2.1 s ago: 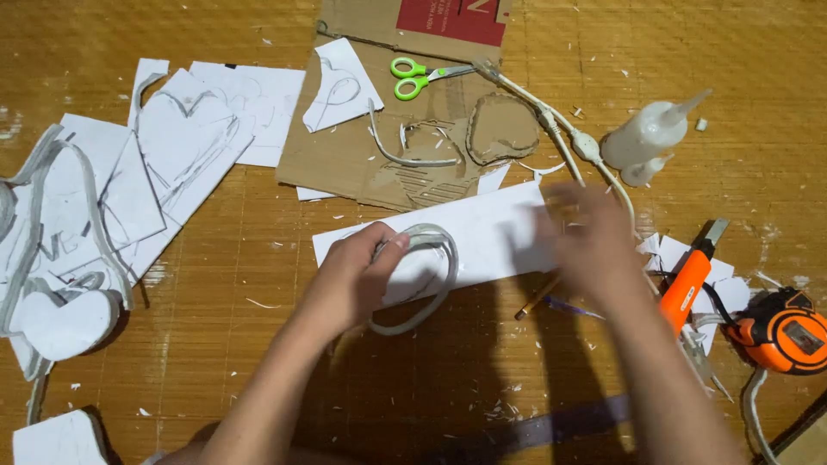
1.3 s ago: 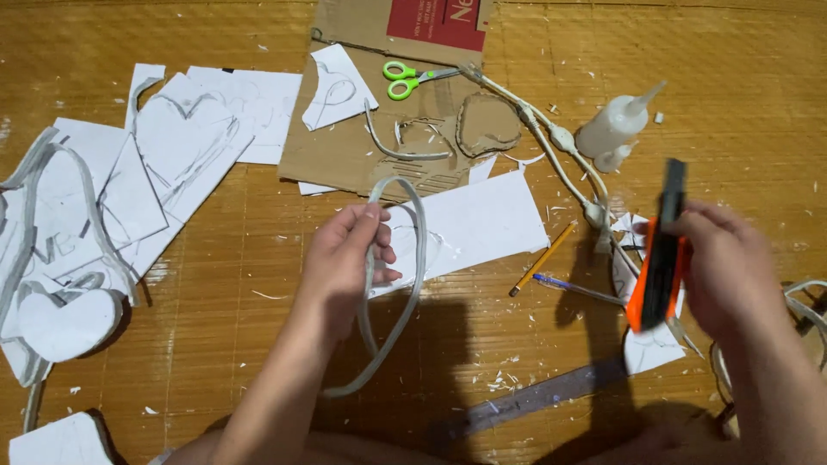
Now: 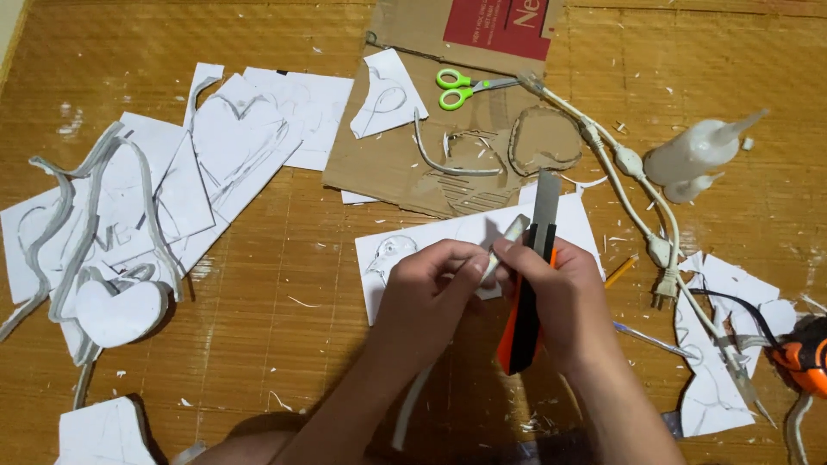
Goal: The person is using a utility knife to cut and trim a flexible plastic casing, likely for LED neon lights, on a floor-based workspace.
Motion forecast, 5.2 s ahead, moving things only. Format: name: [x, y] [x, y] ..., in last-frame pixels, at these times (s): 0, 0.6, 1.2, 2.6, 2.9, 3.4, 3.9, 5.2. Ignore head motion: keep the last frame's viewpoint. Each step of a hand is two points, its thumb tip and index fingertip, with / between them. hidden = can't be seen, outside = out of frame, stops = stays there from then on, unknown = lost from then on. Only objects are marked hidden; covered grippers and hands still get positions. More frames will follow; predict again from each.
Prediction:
translucent white LED strip: [492, 262] [482, 272] [477, 270] [486, 268] [492, 267] [491, 245] [497, 233] [501, 245]
left hand: [479, 266]/[488, 268] [475, 267]/[478, 266] [469, 263]/[476, 264] [474, 282]/[482, 284] [474, 280]/[482, 288] [475, 274]/[480, 275] [484, 265]/[477, 272] [482, 286]/[477, 309]
right hand: [511, 244]/[510, 270] [499, 249]/[495, 283] [493, 251]/[490, 282] [499, 250]/[500, 278] [504, 246]/[478, 255] [496, 245]/[475, 260] [499, 244]/[488, 263] [513, 236]/[502, 250]

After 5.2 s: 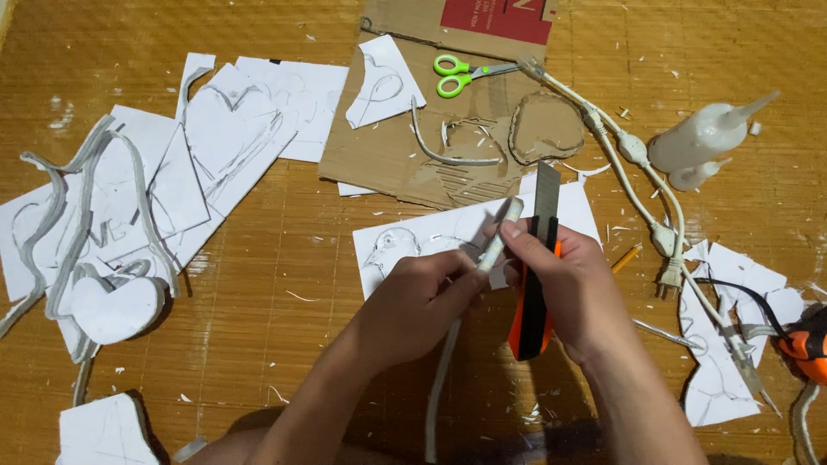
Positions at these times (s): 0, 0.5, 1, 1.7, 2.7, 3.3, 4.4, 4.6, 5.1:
translucent white LED strip: [499, 238] [497, 226] [506, 231] [518, 234] [580, 134] [448, 164] [484, 198] [486, 196] [476, 202]
orange and black utility knife: [538, 264] [520, 240] [532, 256] [541, 257] [527, 241] [540, 299] [569, 323] [583, 338] [587, 330]
left hand: [479, 280]/[474, 303] [471, 278]/[463, 301] [474, 269]/[438, 334] [476, 285]/[463, 318] [481, 288]/[469, 311] [449, 280]/[487, 282] [459, 268]/[515, 231] [455, 266]/[516, 235] [465, 307]/[509, 237]
right hand: [511, 228]/[501, 243] [482, 259]/[489, 261] [486, 249]/[502, 267] [504, 237]/[497, 209] [492, 238]/[489, 203] [535, 313]/[502, 342] [563, 343]/[545, 325] [550, 349]/[525, 286] [568, 349]/[530, 285]

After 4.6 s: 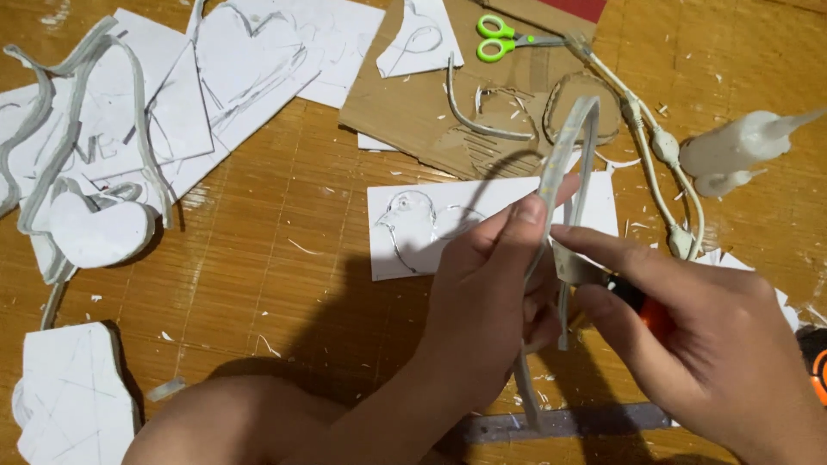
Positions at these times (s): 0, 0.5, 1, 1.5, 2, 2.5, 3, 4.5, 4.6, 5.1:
translucent white LED strip: [569, 136] [565, 137] [556, 90] [648, 2] [606, 37] [548, 251] [606, 256] [644, 277] [644, 276] [616, 241]
orange and black utility knife: [631, 297] [636, 290] [691, 287] [717, 283] [738, 279] [657, 305] [726, 326] [673, 308] [695, 299] [686, 259]
left hand: [530, 203]/[583, 186] [535, 246]/[587, 182] [583, 242]/[604, 151] [586, 262]/[600, 235] [592, 268]/[593, 241] [518, 255]/[499, 265] [596, 280]/[602, 310] [654, 326]/[657, 302] [650, 310]/[662, 291] [603, 262]/[660, 219]
right hand: [594, 306]/[573, 242] [613, 307]/[578, 242] [636, 280]/[601, 224] [620, 280]/[624, 257] [615, 278]/[632, 264] [628, 282]/[605, 265] [646, 238]/[648, 235] [688, 207]/[636, 258] [708, 210]/[642, 260] [691, 282]/[649, 303]

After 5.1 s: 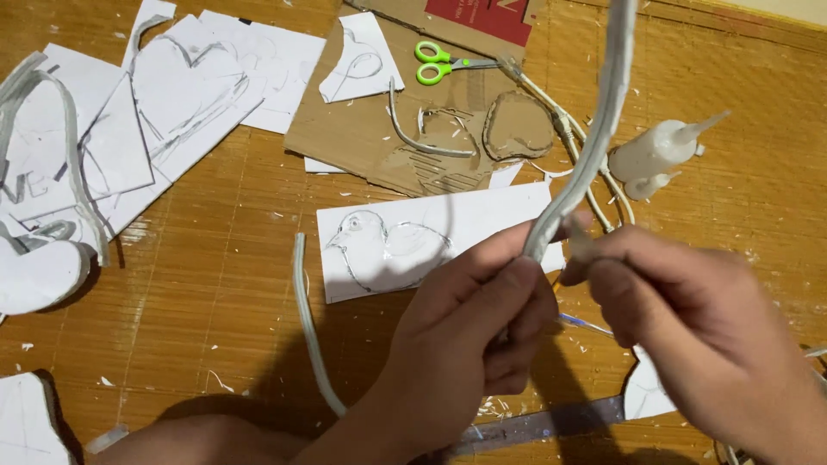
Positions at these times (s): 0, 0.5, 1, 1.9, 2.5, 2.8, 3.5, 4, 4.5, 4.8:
translucent white LED strip: [534, 252] [538, 247] [542, 253] [541, 256] [537, 254] [532, 269] [534, 262] [525, 251] [568, 278] [570, 279]
orange and black utility knife: [597, 264] [671, 273] [660, 291] [646, 308] [643, 300] [620, 313] [625, 306] [651, 291] [678, 275] [671, 279]
left hand: [523, 271]/[569, 230] [528, 270]/[582, 220] [538, 280]/[567, 217] [546, 286]/[559, 214] [538, 282]/[566, 200] [522, 299]/[568, 207] [530, 290]/[567, 208] [523, 266]/[558, 242] [559, 300]/[599, 285] [557, 305]/[602, 285]
right hand: [602, 283]/[572, 305] [652, 266]/[612, 247] [612, 304]/[575, 285] [598, 316]/[601, 344] [613, 315]/[583, 311] [594, 333]/[585, 341] [584, 315]/[572, 310] [632, 263]/[583, 215] [634, 250]/[614, 246] [630, 246]/[605, 263]

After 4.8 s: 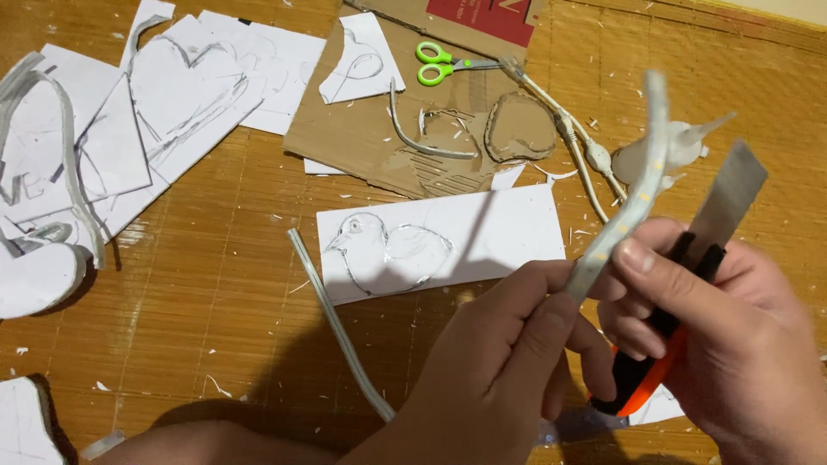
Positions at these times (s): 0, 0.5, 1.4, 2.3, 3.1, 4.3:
translucent white LED strip: [576, 287] [568, 343] [550, 345] [564, 302] [556, 289] [547, 280]
orange and black utility knife: [678, 287] [697, 285] [663, 313] [646, 327] [635, 320] [621, 312]
left hand: [564, 313]/[610, 293] [565, 336]/[639, 334] [556, 306]/[577, 304] [558, 321]/[593, 273] [546, 313]/[572, 258] [542, 302]/[555, 262]
right hand: [637, 253]/[611, 270] [656, 252]/[625, 270] [664, 276]/[594, 263] [605, 334]/[582, 305] [581, 311]/[569, 294] [576, 312]/[567, 294]

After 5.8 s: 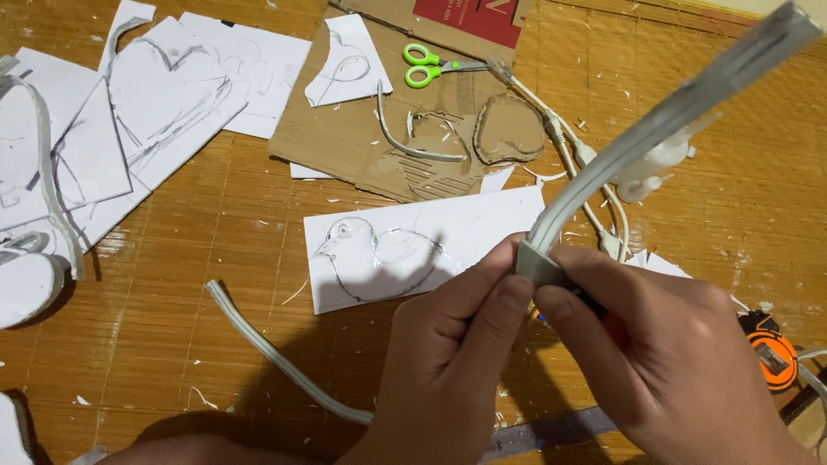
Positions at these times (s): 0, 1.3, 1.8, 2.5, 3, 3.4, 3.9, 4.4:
translucent white LED strip: [527, 274] [517, 271] [513, 267] [512, 268] [492, 298] [541, 287] [531, 285] [537, 281]
orange and black utility knife: [588, 302] [577, 302] [573, 300] [572, 300] [615, 318] [649, 287] [584, 291] [578, 298]
left hand: [516, 297]/[534, 249] [511, 290]/[544, 254] [504, 287]/[538, 258] [501, 279]/[538, 266] [476, 283]/[532, 240] [540, 321]/[561, 257] [513, 297]/[552, 234] [524, 307]/[557, 253]
right hand: [549, 303]/[550, 298] [541, 300]/[536, 283] [538, 303]/[534, 273] [535, 302]/[530, 271] [552, 306]/[532, 283] [574, 283]/[570, 277] [600, 324]/[554, 314] [558, 317]/[553, 322]

